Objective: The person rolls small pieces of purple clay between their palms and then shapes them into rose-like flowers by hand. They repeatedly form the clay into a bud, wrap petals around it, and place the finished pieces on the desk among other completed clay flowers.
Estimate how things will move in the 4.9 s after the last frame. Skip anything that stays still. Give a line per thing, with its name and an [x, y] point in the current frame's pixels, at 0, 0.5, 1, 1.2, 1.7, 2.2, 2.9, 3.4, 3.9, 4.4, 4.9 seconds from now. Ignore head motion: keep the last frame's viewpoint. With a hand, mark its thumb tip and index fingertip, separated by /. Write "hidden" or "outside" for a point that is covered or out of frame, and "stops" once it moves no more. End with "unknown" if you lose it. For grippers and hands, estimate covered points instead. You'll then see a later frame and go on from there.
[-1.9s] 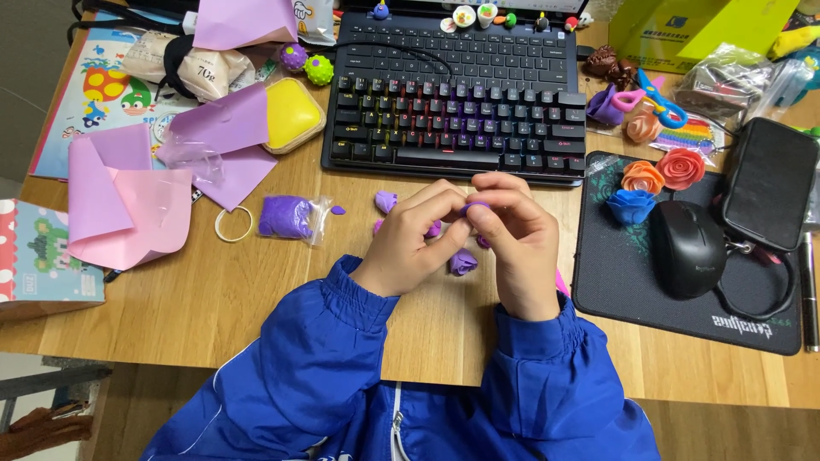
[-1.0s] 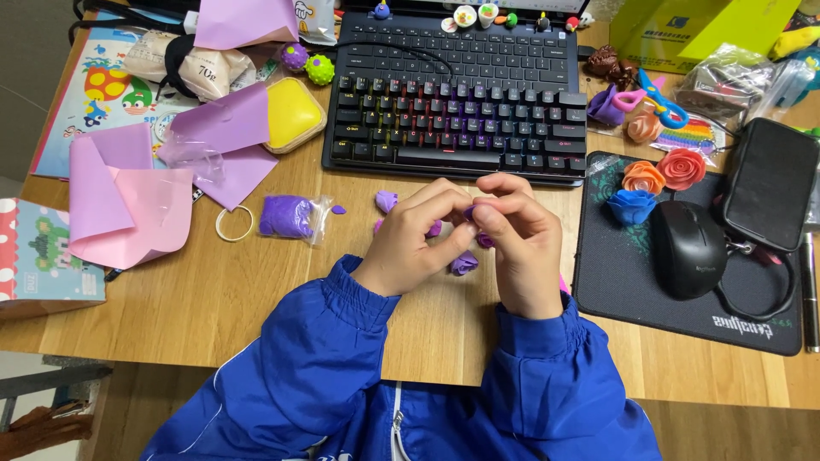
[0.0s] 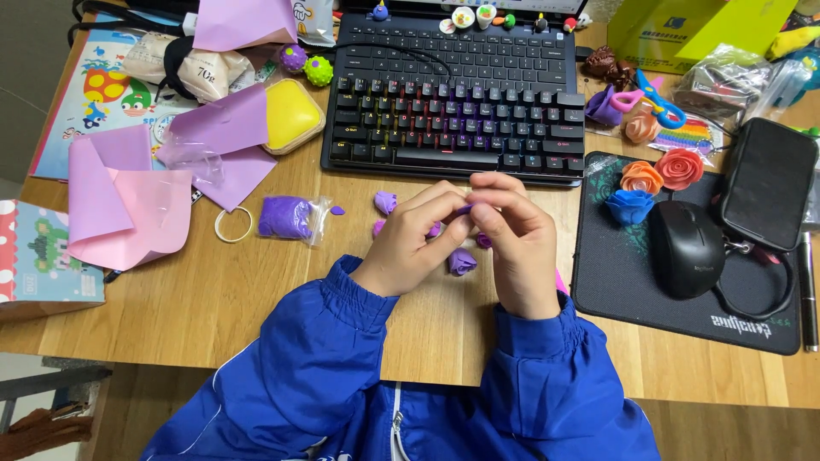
flat purple clay petal: [466, 207] [471, 208] [468, 211] [472, 208] [454, 184] [470, 201] [486, 203] [587, 181] [607, 176] [609, 177] [565, 182]
dark purple clay rose: hidden hidden hidden hidden hidden hidden hidden [517, 229] [517, 229] [488, 219] [448, 206]
left hand: [471, 212]/[476, 221] [474, 216]/[483, 219] [474, 222]/[476, 219] [471, 215]/[485, 210] [446, 189]/[464, 199] [458, 206]/[481, 209] [472, 210]/[479, 212] [474, 218]/[486, 211] [524, 241]/[529, 223] [523, 234]/[534, 217] [459, 222]/[473, 190]
right hand: [476, 207]/[470, 198] [480, 208]/[476, 203] [475, 210]/[474, 208] [481, 208]/[477, 203] [512, 188]/[488, 171] [471, 204]/[473, 192] [474, 205]/[474, 202] [594, 179]/[595, 159] [605, 181]/[603, 160] [609, 182]/[602, 165] [559, 180]/[554, 172]

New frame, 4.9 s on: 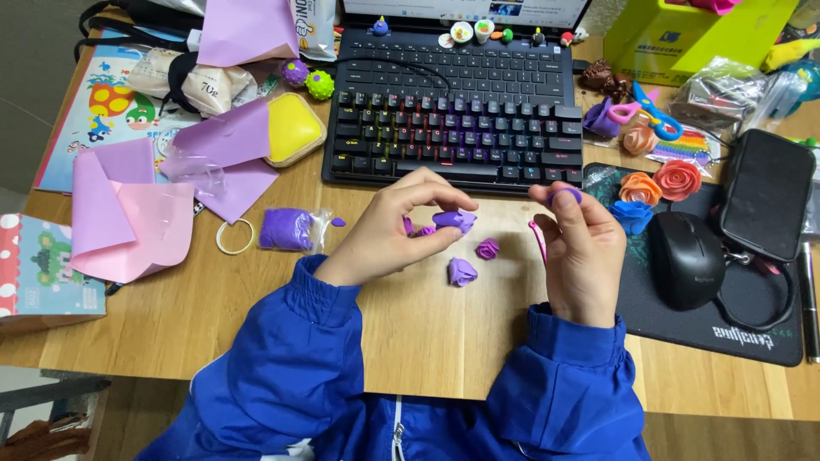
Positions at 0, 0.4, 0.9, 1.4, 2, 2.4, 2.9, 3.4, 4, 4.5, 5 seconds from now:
flat purple clay petal: [565, 196] [533, 199] [513, 209] [496, 216] [520, 199] [509, 201] [505, 209] [507, 207] [497, 204] stops
dark purple clay rose: [448, 220] [447, 210] [447, 209] [458, 224] [454, 211] [454, 207] [456, 201] [459, 204] [464, 211] stops
left hand: [460, 236]/[474, 205] [445, 211]/[457, 179] [451, 217]/[451, 175] [455, 223]/[459, 182] [439, 208]/[461, 185] [437, 204]/[459, 189] [442, 205]/[464, 189] [447, 215]/[465, 198] [463, 229]/[469, 201] stops
right hand: [559, 194]/[553, 186] [526, 200]/[515, 191] [502, 209]/[494, 215] [490, 212]/[472, 223] [533, 195]/[506, 186] [503, 213]/[500, 192] [493, 219]/[493, 201] [499, 209]/[492, 206] [502, 204]/[487, 198] [495, 206]/[489, 191] [496, 205]/[495, 191]

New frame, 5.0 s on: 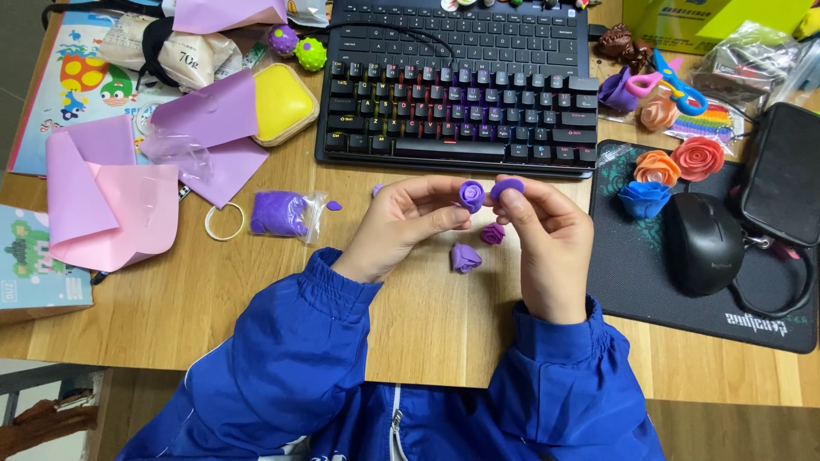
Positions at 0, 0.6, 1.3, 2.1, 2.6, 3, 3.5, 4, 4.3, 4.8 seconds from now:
flat purple clay petal: [507, 188] [506, 188] [502, 188] [493, 191] [490, 192] [487, 192] [485, 192] [479, 192] [482, 192] [492, 190]
left hand: [469, 215]/[473, 182] [470, 216]/[473, 185] [474, 219]/[473, 185] [472, 214]/[467, 178] [471, 213]/[468, 174] [470, 212]/[469, 175] [475, 218]/[472, 180] [478, 220]/[469, 177] [474, 219]/[465, 174] [459, 201]/[463, 175]
right hand: [505, 191]/[504, 175] [498, 197]/[508, 175] [500, 192]/[501, 180] [491, 197]/[494, 182] [486, 201]/[487, 184] [483, 201]/[484, 185] [481, 204]/[480, 187] [481, 203]/[479, 185] [484, 201]/[479, 186] [503, 195]/[488, 188]

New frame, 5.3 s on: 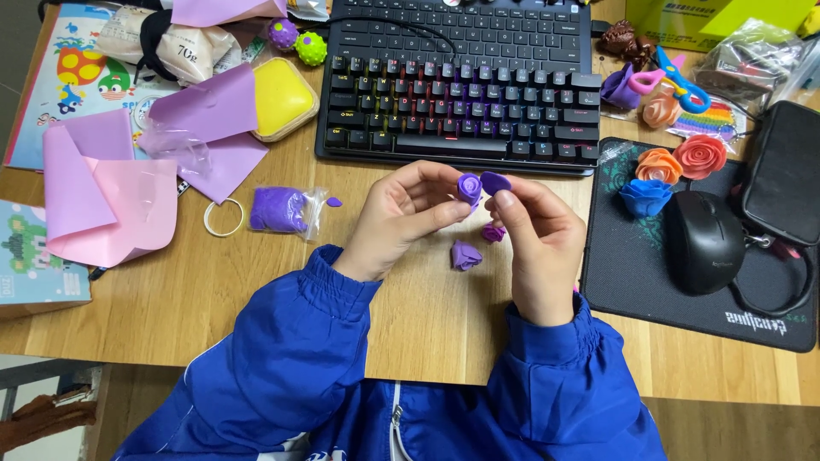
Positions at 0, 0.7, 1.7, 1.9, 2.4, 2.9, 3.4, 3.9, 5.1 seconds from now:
flat purple clay petal: [496, 184] [491, 187] [494, 185] [495, 185] [488, 187] [479, 183] [477, 183] [471, 180] hidden
dark purple clay rose: [469, 188] [471, 193] [474, 189] [473, 189] [470, 190] [470, 188] [469, 189] [464, 187] [446, 183]
right hand: [499, 191]/[495, 177] [492, 195]/[487, 184] [503, 192]/[497, 182] [498, 193]/[496, 181] [482, 198]/[487, 182] [480, 201]/[478, 183] [485, 196]/[481, 177] [485, 202]/[473, 178] [468, 216]/[464, 171]

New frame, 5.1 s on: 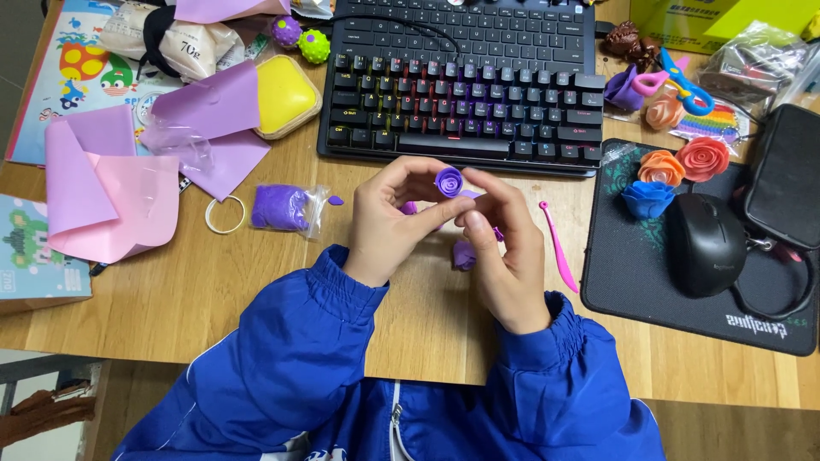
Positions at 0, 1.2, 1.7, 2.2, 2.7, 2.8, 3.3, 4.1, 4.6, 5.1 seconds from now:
dark purple clay rose: [448, 182] [453, 173] [450, 218] [445, 227] [444, 223] [446, 222] [449, 220] [505, 198] stops
plastic bag of purple clay: [286, 207] [286, 207] [286, 207] [286, 207] [286, 207] [286, 207] [286, 207] [286, 207] [298, 209] [271, 233]
left hand: [471, 201]/[452, 168] [470, 197]/[458, 146] [490, 236]/[474, 153] [488, 249]/[470, 151] [485, 244]/[464, 147] [482, 242]/[460, 146] [475, 239]/[456, 146] [345, 189]/[365, 178] [327, 221]/[333, 179] [307, 256]/[289, 204]
right hand: [470, 216]/[466, 170] [465, 217]/[462, 168] [445, 238]/[436, 192] [435, 261]/[417, 219] [458, 246]/[438, 197] [445, 250]/[422, 201] [441, 240]/[432, 217] [506, 214]/[517, 190] [509, 200]/[518, 169] [409, 234]/[394, 222]

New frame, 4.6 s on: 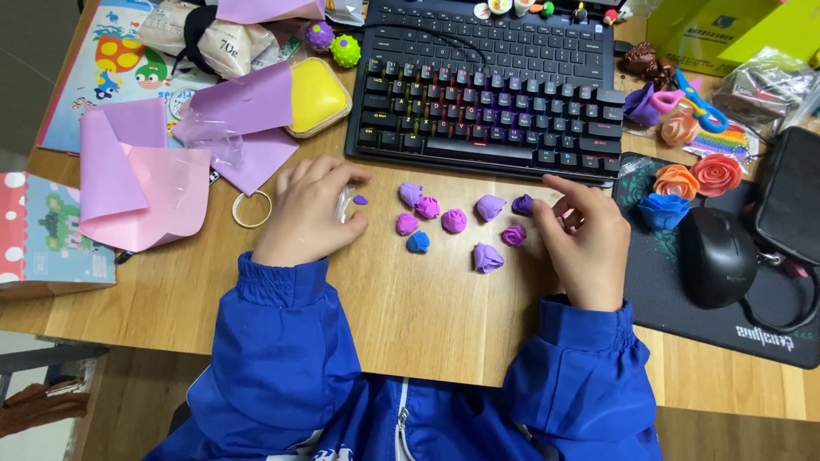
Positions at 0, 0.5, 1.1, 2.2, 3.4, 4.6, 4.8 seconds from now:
plastic bag of purple clay: [336, 205] [310, 227] [294, 255] [272, 248] [263, 251] [321, 279] [346, 300]
tiny purple clay piece: [360, 200] [360, 200] [360, 200] [360, 200] [360, 191] [446, 223] [463, 222]
left hand: [358, 220]/[366, 179] [340, 252]/[325, 201] [349, 258]/[325, 221] [319, 249]/[290, 218] [316, 243]/[288, 205] [353, 265]/[337, 230] [378, 285]/[368, 249]
right hand: [537, 205]/[548, 176] [447, 233]/[435, 220] [323, 242]/[319, 223] [343, 221]/[340, 213] [350, 207]/[357, 203] [442, 248]/[432, 223] [439, 253]/[455, 211]

